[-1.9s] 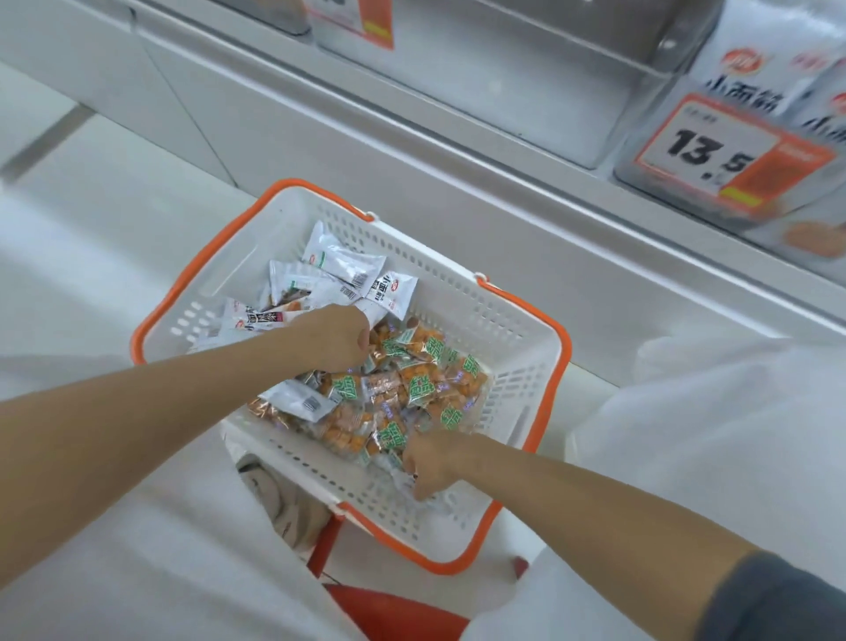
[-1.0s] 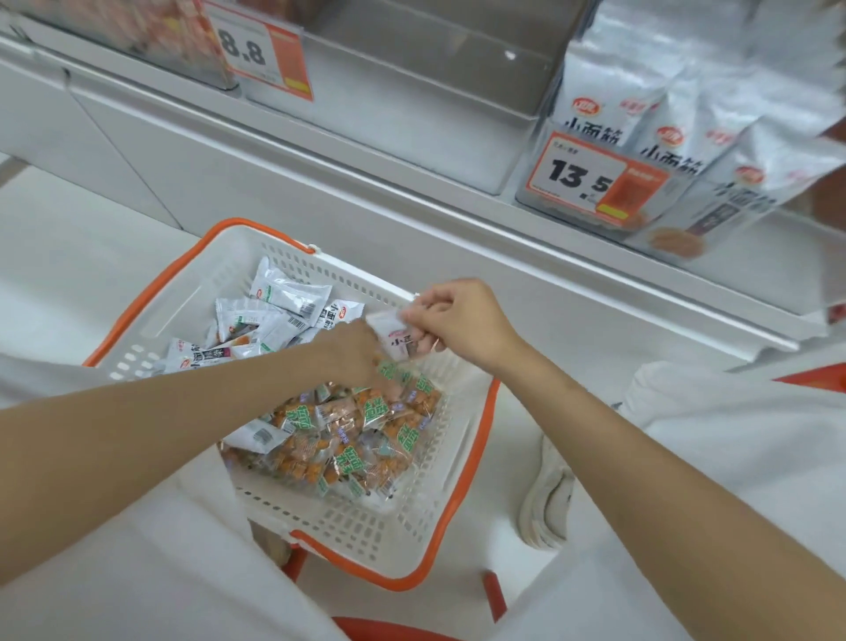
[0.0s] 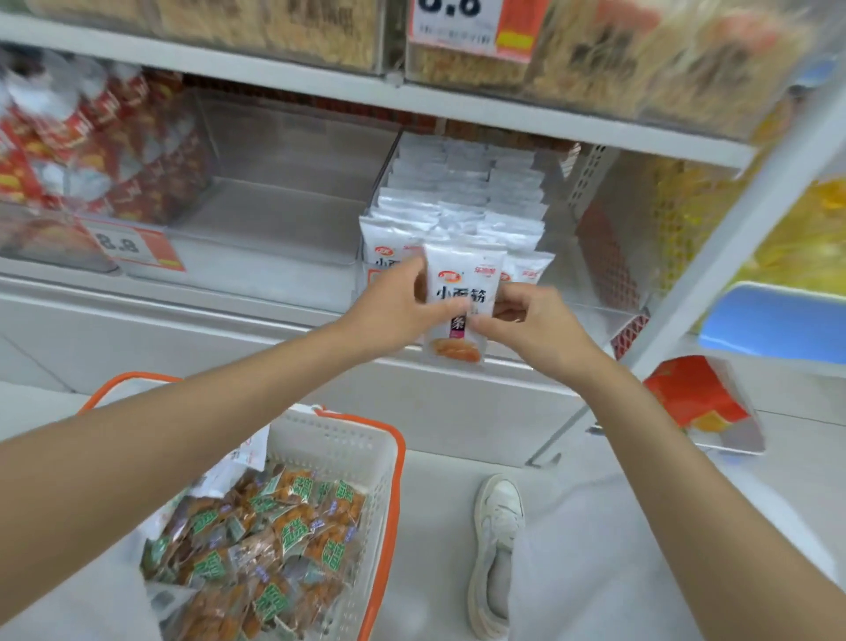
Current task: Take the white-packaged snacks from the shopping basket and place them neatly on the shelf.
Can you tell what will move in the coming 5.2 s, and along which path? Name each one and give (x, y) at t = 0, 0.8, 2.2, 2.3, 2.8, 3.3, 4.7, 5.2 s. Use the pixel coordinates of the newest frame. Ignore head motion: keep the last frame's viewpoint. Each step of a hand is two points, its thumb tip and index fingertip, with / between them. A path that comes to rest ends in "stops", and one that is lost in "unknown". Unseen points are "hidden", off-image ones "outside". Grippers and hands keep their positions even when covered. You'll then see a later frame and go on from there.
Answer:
white snack packet: (461, 301) (605, 235) (553, 196) (552, 196) (554, 195) stops
white snack packet: (524, 275) (524, 275) (524, 275) (524, 275) (524, 275) (524, 275) (493, 292) (498, 287)
left hand: (470, 308)/(459, 281) (593, 226)/(589, 204) (536, 159)/(544, 159) (536, 159)/(544, 160) (545, 161)/(535, 176) (529, 189)/(527, 170) (493, 245)/(481, 248) (493, 243)/(480, 244)
right hand: (471, 325)/(463, 308) (610, 252)/(609, 245) (544, 223)/(550, 220) (547, 217)/(551, 219) (555, 227)/(552, 229) (526, 206)/(503, 230) (522, 260)/(532, 254) (536, 247)/(537, 237)

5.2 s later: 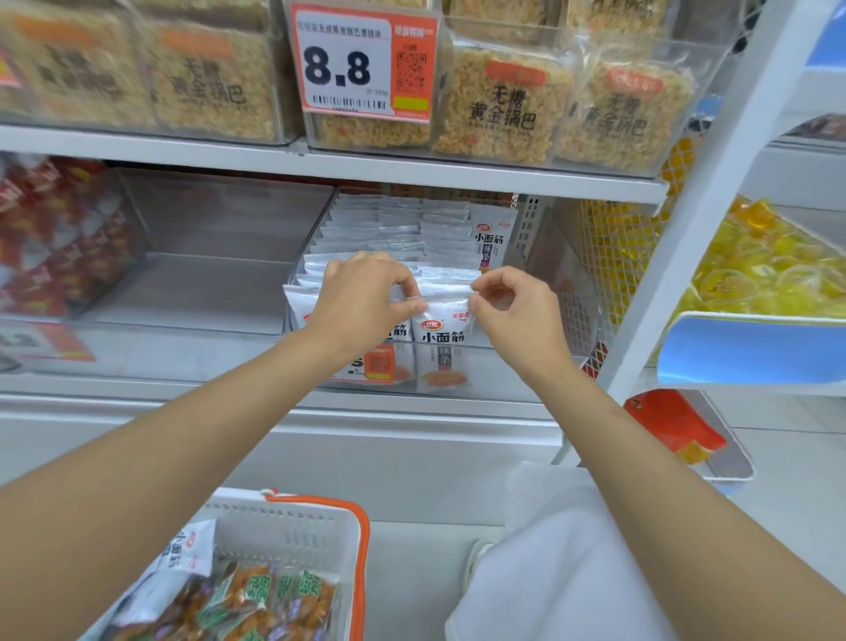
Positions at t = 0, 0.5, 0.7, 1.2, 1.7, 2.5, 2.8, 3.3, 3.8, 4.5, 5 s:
white snack packet: hidden hidden hidden hidden hidden hidden hidden (85, 606) (169, 500) (239, 493) (299, 409)
left hand: (429, 298)/(416, 300) (447, 298)/(435, 301) (440, 297)/(434, 299) (489, 295)/(477, 296) (465, 277)/(454, 281) (120, 578)/(119, 580) (98, 629)/(51, 583) (104, 584)/(75, 598) (154, 430)/(126, 501) (227, 402)/(206, 448) (294, 304)/(284, 359)
right hand: (475, 297)/(474, 287) (463, 328)/(473, 319) (466, 348)/(477, 325) (466, 345)/(475, 331) (469, 327)/(490, 305) (244, 597)/(246, 586) (256, 616)/(262, 625) (197, 602)/(176, 535) (131, 554)/(150, 548) (199, 535)/(218, 534) (280, 430)/(278, 427)

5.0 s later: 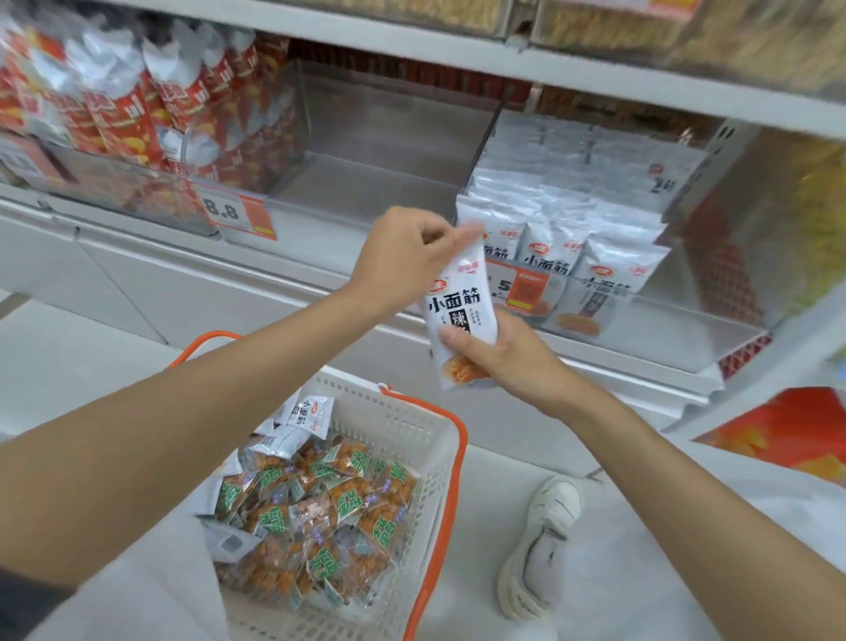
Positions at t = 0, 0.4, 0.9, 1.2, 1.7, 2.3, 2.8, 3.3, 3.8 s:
white snack packet: (461, 315) (666, 255) (719, 220) (683, 215) (652, 197) (656, 194) (647, 225) (659, 198) (651, 192)
left hand: (480, 214)/(451, 267) (669, 202)/(637, 208) (732, 180)/(695, 161) (684, 169)/(676, 164) (650, 157)/(644, 155) (642, 153)/(648, 143) (647, 155)/(642, 149) (645, 145)/(642, 162) (650, 154)/(641, 165)
right hand: (442, 329)/(439, 326) (652, 255)/(650, 245) (703, 254)/(707, 236) (662, 237)/(667, 231) (620, 222)/(647, 203) (624, 223)/(651, 210) (674, 217)/(679, 207) (663, 194)/(661, 197) (635, 213)/(646, 206)

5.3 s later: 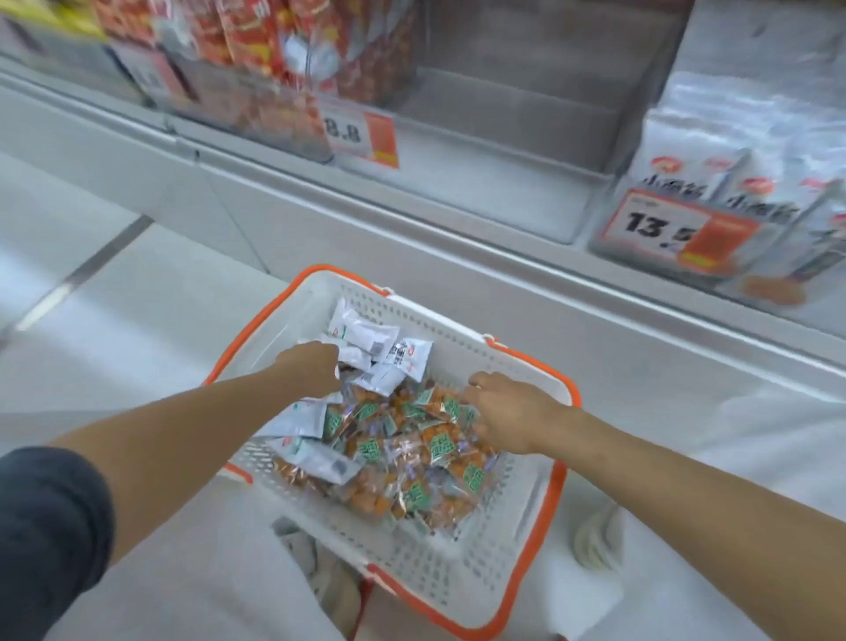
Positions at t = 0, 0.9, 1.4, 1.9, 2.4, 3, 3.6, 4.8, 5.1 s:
white snack packet: hidden (330, 413) (424, 385) (470, 318) (467, 296) (488, 280) (776, 235) outside outside
left hand: (339, 381)/(335, 367) (299, 409)/(331, 379) (434, 364)/(424, 360) (420, 256)/(422, 314) (404, 228)/(382, 287) (422, 204)/(403, 273) (729, 197)/(711, 202) outside outside
right hand: (476, 419)/(459, 394) (462, 426)/(451, 409) (439, 334)/(448, 350) (518, 257)/(492, 297) (540, 261)/(500, 301) (548, 251)/(516, 287) (733, 272)/(719, 258) outside (836, 179)/outside

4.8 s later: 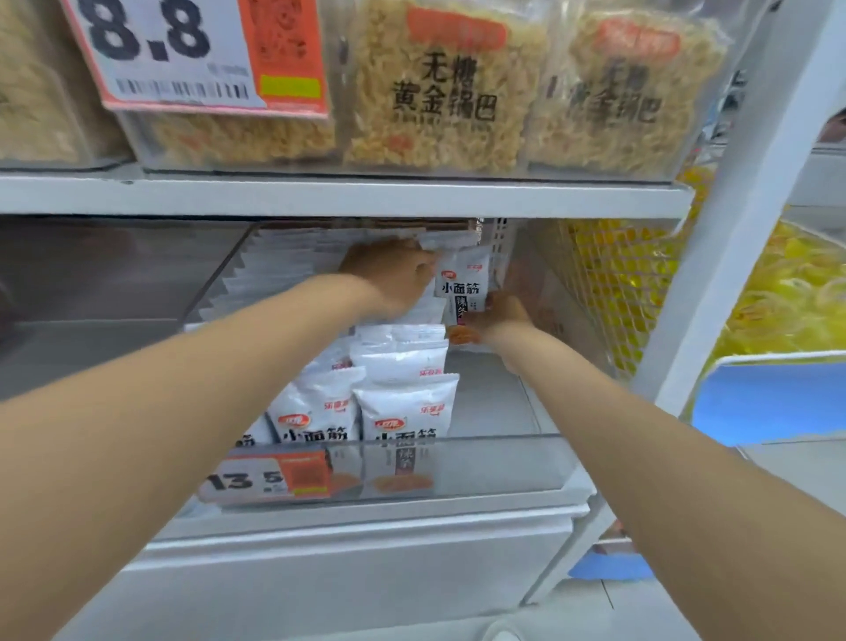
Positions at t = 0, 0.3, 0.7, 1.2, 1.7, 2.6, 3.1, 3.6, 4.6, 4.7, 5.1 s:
white snack packet: (461, 293) (455, 293) (457, 293) (457, 295) (463, 270) stops
white snack packet: hidden hidden hidden hidden hidden outside outside outside outside (130, 632) (251, 543)
left hand: (433, 258)/(445, 253) (429, 258)/(434, 266) (428, 260)/(439, 260) (417, 270)/(417, 269) (167, 464)/(150, 468) outside outside outside/(11, 624) outside outside (235, 553)/(243, 493)
right hand: (460, 320)/(464, 314) (436, 337)/(459, 308) (447, 330)/(468, 307) (480, 303)/(488, 287) (291, 458)/(292, 451) outside outside outside (178, 507)/(220, 591) (175, 497)/(194, 559) (263, 581)/(244, 555)

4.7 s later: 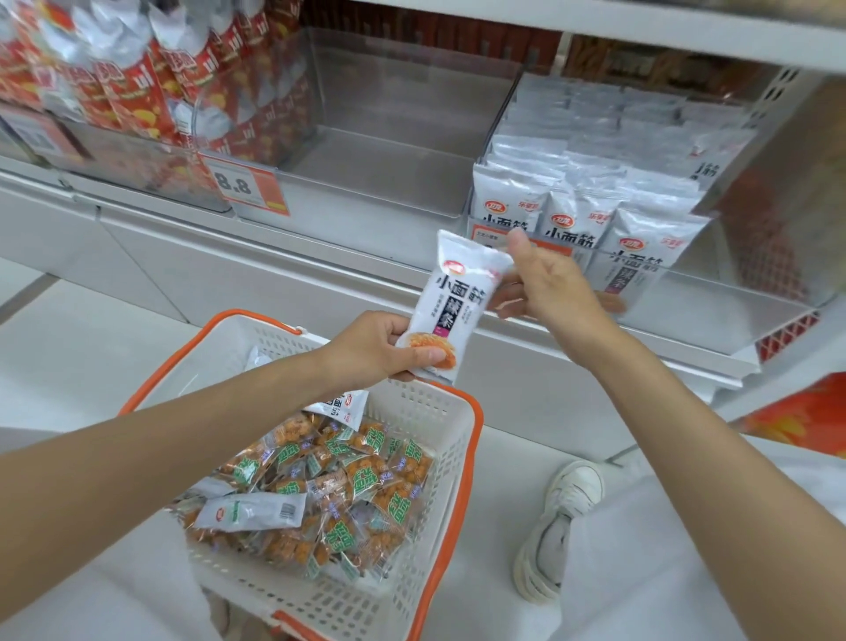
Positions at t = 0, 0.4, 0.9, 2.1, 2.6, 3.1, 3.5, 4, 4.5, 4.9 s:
white snack packet: (452, 305) (544, 274) (821, 160) (698, 185) (703, 198) (700, 199) (708, 189) (706, 186) (719, 169) (719, 169)
left hand: (443, 355)/(448, 346) (535, 275)/(541, 246) (788, 153)/(791, 135) (696, 126)/(689, 146) (654, 139)/(646, 134) (671, 135)/(669, 137) (712, 131)/(697, 155) (697, 134)/(686, 165) (564, 193)/(558, 189) (372, 339)/(372, 337)
right hand: (500, 237)/(483, 285) (544, 298)/(539, 279) (813, 194)/(816, 178) (673, 208)/(675, 204) (734, 176)/(742, 181) (691, 219)/(711, 227) (714, 194)/(709, 203) (710, 189)/(731, 188) (624, 205)/(620, 191) (442, 388)/(439, 377)

